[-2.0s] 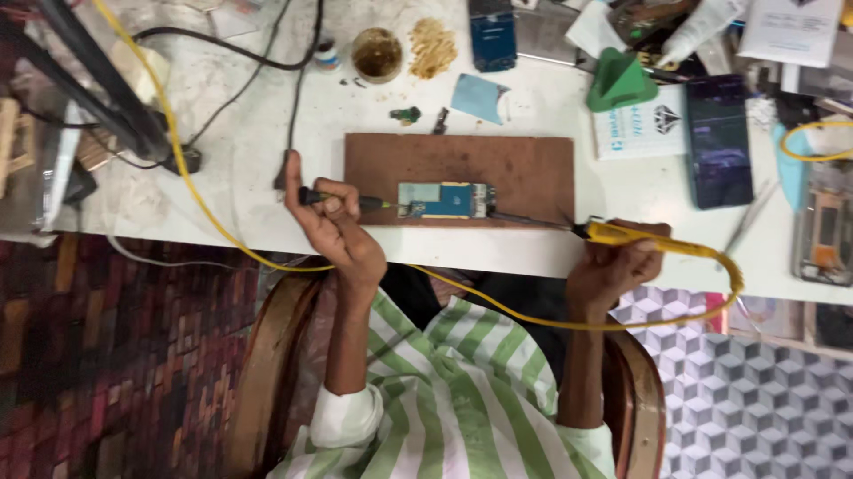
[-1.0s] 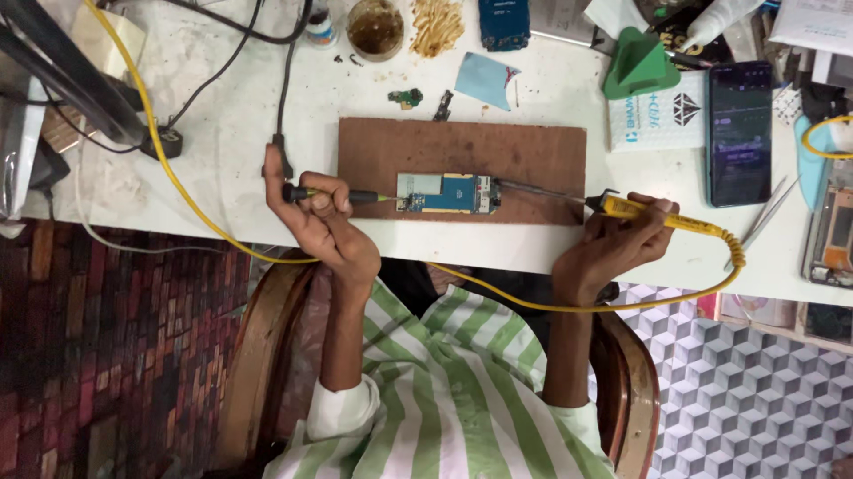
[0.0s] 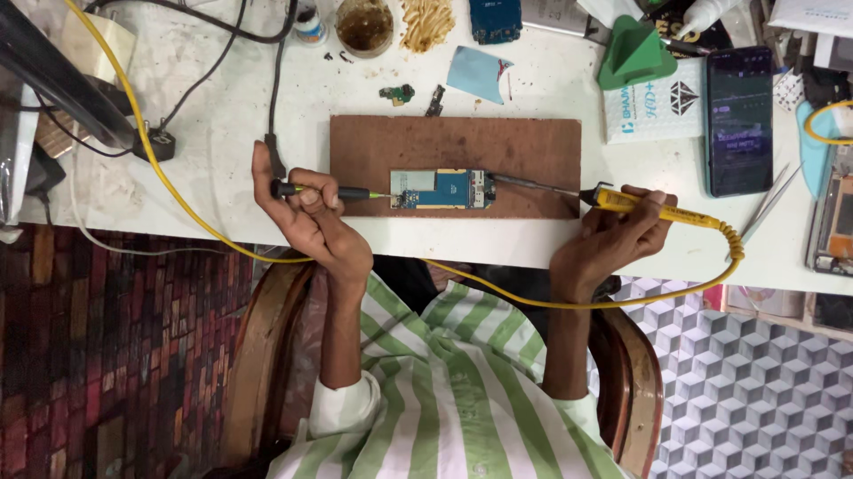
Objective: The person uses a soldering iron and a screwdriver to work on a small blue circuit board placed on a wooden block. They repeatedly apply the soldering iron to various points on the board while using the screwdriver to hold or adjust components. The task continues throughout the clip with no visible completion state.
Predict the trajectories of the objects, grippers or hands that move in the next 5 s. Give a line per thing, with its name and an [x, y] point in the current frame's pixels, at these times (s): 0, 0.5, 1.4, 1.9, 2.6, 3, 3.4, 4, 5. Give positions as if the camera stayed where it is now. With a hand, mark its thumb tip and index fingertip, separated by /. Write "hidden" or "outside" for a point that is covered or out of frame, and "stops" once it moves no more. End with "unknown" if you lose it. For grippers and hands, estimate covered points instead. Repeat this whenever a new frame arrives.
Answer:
yellow soldering iron: [612, 200] [607, 197] [607, 199] [605, 207] [598, 68] [521, 16] [523, 30] [540, 33] [622, 44]
left hand: [300, 184]/[258, 155] [297, 184]/[255, 155] [303, 184]/[262, 146] [302, 182]/[257, 146] [293, 182]/[251, 142] [303, 177]/[254, 135] [301, 173]/[254, 132] [306, 172]/[252, 132] [304, 174]/[257, 142]
right hand: [669, 199]/[633, 199] [660, 196]/[627, 200] [658, 205]/[622, 199] [659, 211]/[626, 211] [644, 70]/[622, 61] [549, 11]/outside [563, 26]/[547, 28] [585, 26]/[569, 40] [598, 27]/[567, 46]

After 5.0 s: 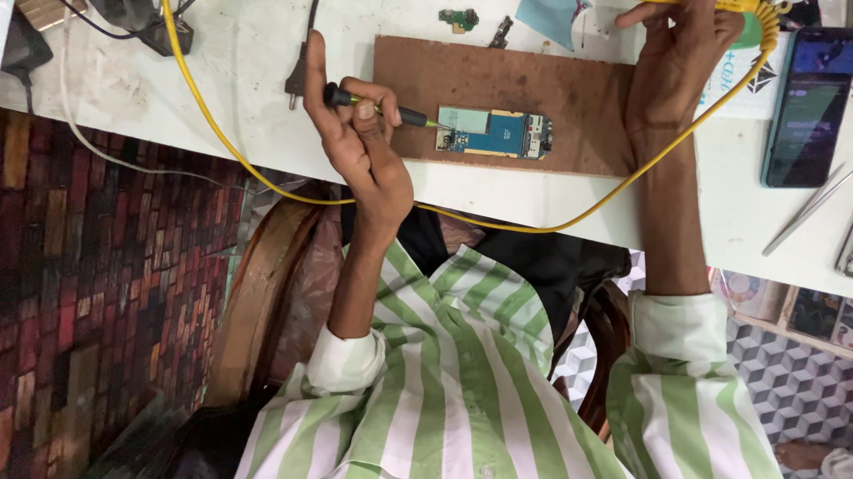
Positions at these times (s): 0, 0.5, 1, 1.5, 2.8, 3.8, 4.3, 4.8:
yellow soldering iron: [730, 4] [760, 12] [756, 11] [752, 9] outside outside outside [701, 171]
right hand: outside outside/[677, 4] outside/[666, 6] outside/[657, 4] outside outside outside [771, 172]/[727, 178]

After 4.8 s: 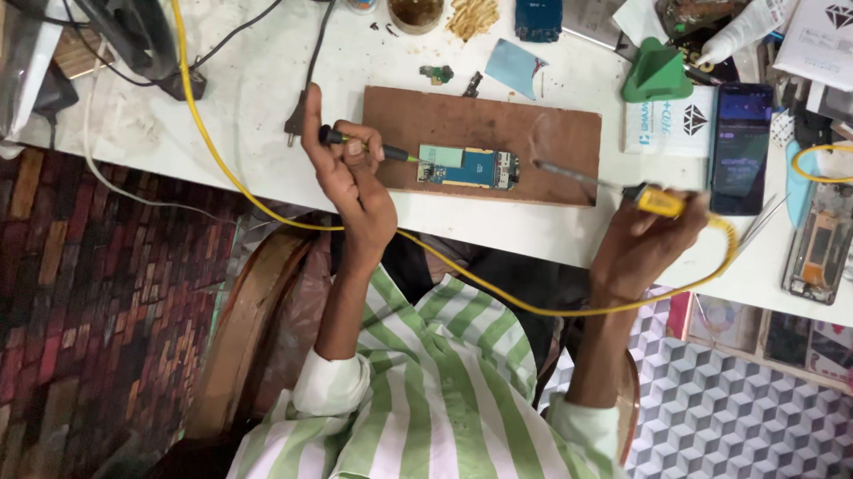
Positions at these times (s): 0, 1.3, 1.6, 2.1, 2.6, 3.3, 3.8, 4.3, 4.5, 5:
yellow soldering iron: [653, 200] [639, 201] [637, 198] [636, 204] [608, 228] [589, 214] stops
black and green screwdriver: [373, 146] [376, 151] [377, 149] [372, 150] [372, 147] [366, 158] [336, 174] [368, 193] [385, 174] [380, 178]
left hand: [352, 140]/[315, 99] [354, 141]/[314, 104] [357, 141]/[315, 104] [350, 146]/[313, 107] [352, 144]/[314, 105] [349, 158]/[306, 111] [305, 161]/[254, 111] [346, 193]/[311, 139] [367, 175]/[343, 125] [374, 176]/[352, 133]
right hand: [710, 200]/[674, 205] [701, 214]/[673, 205] [697, 207]/[666, 204] [708, 210]/[688, 216] [672, 239]/[634, 235] [646, 215]/[624, 227] [642, 213]/[619, 222] [637, 211]/[616, 216] [631, 212]/[614, 215] [632, 214]/[610, 221]

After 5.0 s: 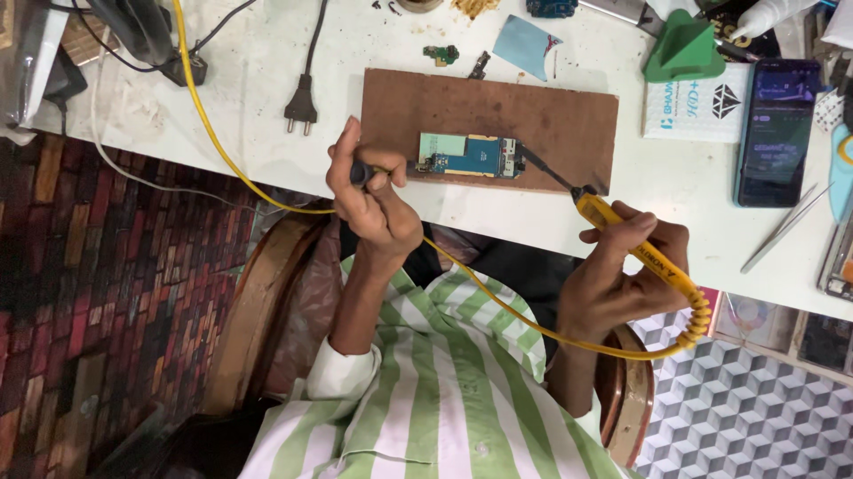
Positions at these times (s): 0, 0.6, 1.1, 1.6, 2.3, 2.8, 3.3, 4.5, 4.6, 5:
yellow soldering iron: [594, 210] [597, 207] [596, 208] [596, 202] [667, 219] [658, 203] [650, 206] [644, 204] [642, 204] [676, 204]
black and green screwdriver: [380, 170] [389, 177] [395, 174] [389, 155] [388, 168] [375, 161] [377, 157] stops
small blue circuit board: [469, 156] [469, 156] [469, 156] [469, 156] [469, 153] [479, 140] stops
left hand: [373, 168]/[350, 123] [379, 174]/[355, 136] [395, 163]/[388, 130] [389, 152]/[378, 109] [391, 179]/[378, 134] [372, 157]/[352, 123] [372, 157]/[356, 124] [369, 155]/[349, 117] [371, 155]/[351, 116] [378, 155]/[353, 118]
right hand: [646, 212]/[624, 217] [645, 207]/[622, 213] [645, 210]/[624, 210] [651, 200]/[616, 216] [735, 245]/[676, 224] [723, 210]/[677, 212] [717, 216]/[673, 212] [712, 215]/[673, 214] [707, 212]/[669, 216] [743, 226]/[690, 214]

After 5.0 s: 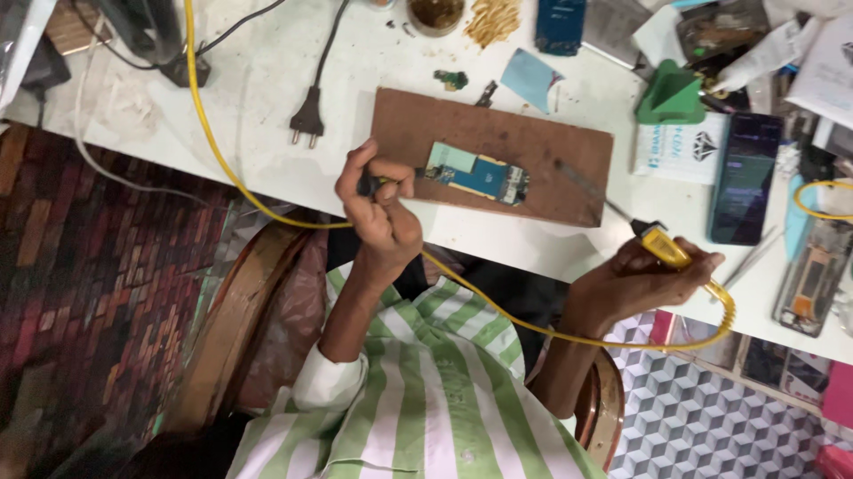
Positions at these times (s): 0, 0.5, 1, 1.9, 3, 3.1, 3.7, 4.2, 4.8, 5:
yellow soldering iron: [658, 243] [676, 113] [607, 66] [579, 68] [592, 47] [595, 44] [587, 70] [590, 69] [598, 45] [588, 59]
black and green screwdriver: [388, 180] [390, 172] [390, 160] [396, 160] [392, 157] [392, 159] [381, 159] [381, 158] [386, 155] [389, 155]
left hand: [387, 182]/[367, 145] [380, 172]/[358, 131] [375, 156]/[361, 120] [383, 160]/[366, 121] [382, 158]/[361, 120] [379, 162]/[361, 120] [372, 160]/[351, 121] [371, 159]/[353, 118] [374, 153]/[354, 113] [372, 152]/[350, 113]
right hand: [718, 267]/[670, 253] [712, 133]/[693, 111] [616, 85]/[611, 48] [589, 89]/[585, 58] [611, 67]/[593, 50] [612, 64]/[602, 41] [630, 85]/[595, 80] [637, 79]/[603, 74] [631, 67]/[602, 52] [632, 71]/[595, 66]

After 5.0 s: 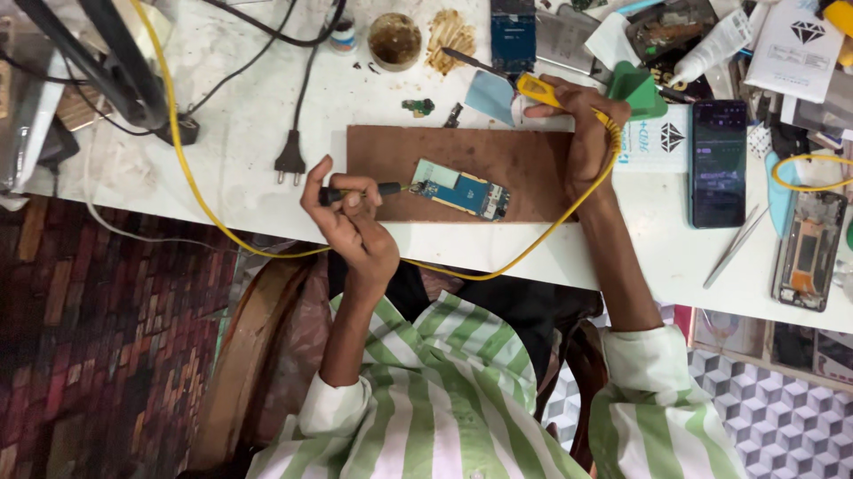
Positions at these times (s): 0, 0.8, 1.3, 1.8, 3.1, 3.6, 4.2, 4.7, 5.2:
yellow soldering iron: [534, 88] [532, 86] [530, 90] [544, 85] [636, 252] [623, 262] [607, 253] [608, 248] [618, 229]
right hand: [573, 93]/[543, 93] [557, 93]/[538, 77] [561, 99]/[540, 82] [575, 95]/[552, 85] [645, 270]/[647, 239] [663, 275]/[638, 268] [642, 256]/[617, 258] [645, 251]/[619, 249] [655, 234]/[619, 242]

